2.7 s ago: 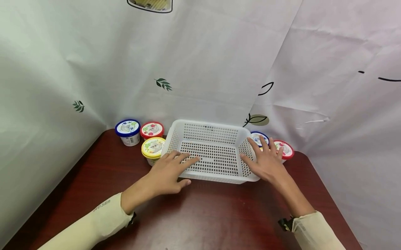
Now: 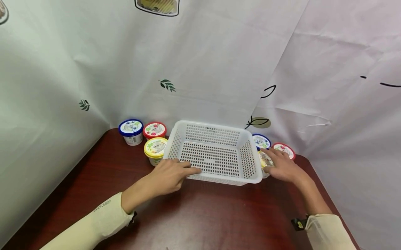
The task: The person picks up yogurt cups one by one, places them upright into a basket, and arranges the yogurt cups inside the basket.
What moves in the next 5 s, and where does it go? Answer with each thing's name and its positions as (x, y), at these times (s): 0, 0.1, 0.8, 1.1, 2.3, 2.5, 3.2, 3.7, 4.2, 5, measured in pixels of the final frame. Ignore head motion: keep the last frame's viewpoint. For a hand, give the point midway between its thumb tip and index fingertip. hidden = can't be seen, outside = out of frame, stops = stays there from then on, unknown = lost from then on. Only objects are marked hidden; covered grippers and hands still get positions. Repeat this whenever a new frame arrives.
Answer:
yogurt cup with yellow lid: (266, 163) (266, 163) (266, 163) (267, 163) (274, 165) (275, 163) (282, 152) (281, 148) (275, 146) (263, 151)
right hand: (262, 160) (261, 161) (255, 163) (255, 163) (265, 162) (266, 159) (271, 148) (269, 144) (261, 142) (248, 148)

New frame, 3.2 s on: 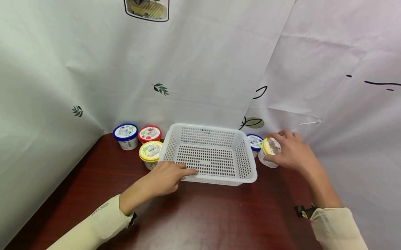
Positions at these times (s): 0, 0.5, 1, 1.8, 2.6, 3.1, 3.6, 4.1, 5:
yogurt cup with yellow lid: (271, 150) (268, 146) (260, 145) (248, 150) (241, 154) (238, 157) (236, 160) (235, 164) (233, 166)
right hand: (265, 148) (262, 143) (255, 142) (242, 148) (235, 154) (232, 156) (229, 160) (227, 165) (223, 168)

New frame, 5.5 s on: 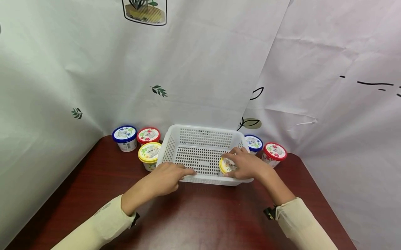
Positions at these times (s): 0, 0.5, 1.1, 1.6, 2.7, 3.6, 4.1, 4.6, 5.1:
right hand: (221, 168) (221, 168) (220, 167) (221, 162) (235, 150) (249, 146) (257, 146) (263, 147) (265, 148)

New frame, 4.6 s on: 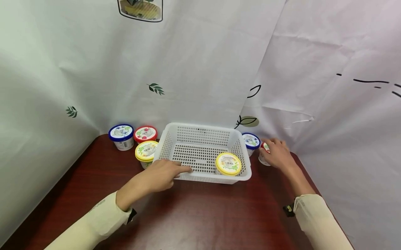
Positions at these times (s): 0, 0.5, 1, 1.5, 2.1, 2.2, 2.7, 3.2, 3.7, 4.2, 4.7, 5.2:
yogurt cup with red lid: (269, 153) (269, 153) (269, 153) (268, 153) (267, 153) (268, 153) (268, 154) (272, 153) (272, 150) (267, 143) (259, 139) (254, 136)
right hand: (260, 145) (262, 147) (261, 148) (263, 145) (263, 146) (263, 145) (263, 145) (266, 144) (267, 140) (261, 134) (254, 131) (250, 128)

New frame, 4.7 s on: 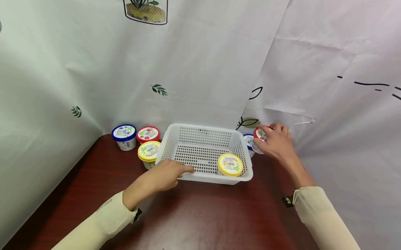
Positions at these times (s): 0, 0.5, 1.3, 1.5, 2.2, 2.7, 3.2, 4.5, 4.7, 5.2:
yogurt cup with red lid: (262, 140) (257, 136) (249, 136) (246, 136) (239, 136) (235, 137) (233, 140) (229, 145) stops
right hand: (256, 132) (251, 129) (242, 130) (239, 131) (232, 131) (228, 133) (226, 135) (220, 143) stops

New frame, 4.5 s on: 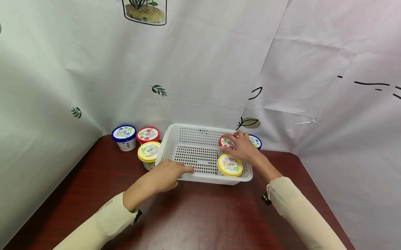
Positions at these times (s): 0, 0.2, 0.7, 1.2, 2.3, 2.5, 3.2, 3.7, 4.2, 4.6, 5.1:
right hand: (220, 143) (219, 143) (218, 144) (217, 144) (217, 144) (218, 142) (227, 135) (235, 133) (246, 134) (248, 137) (245, 141)

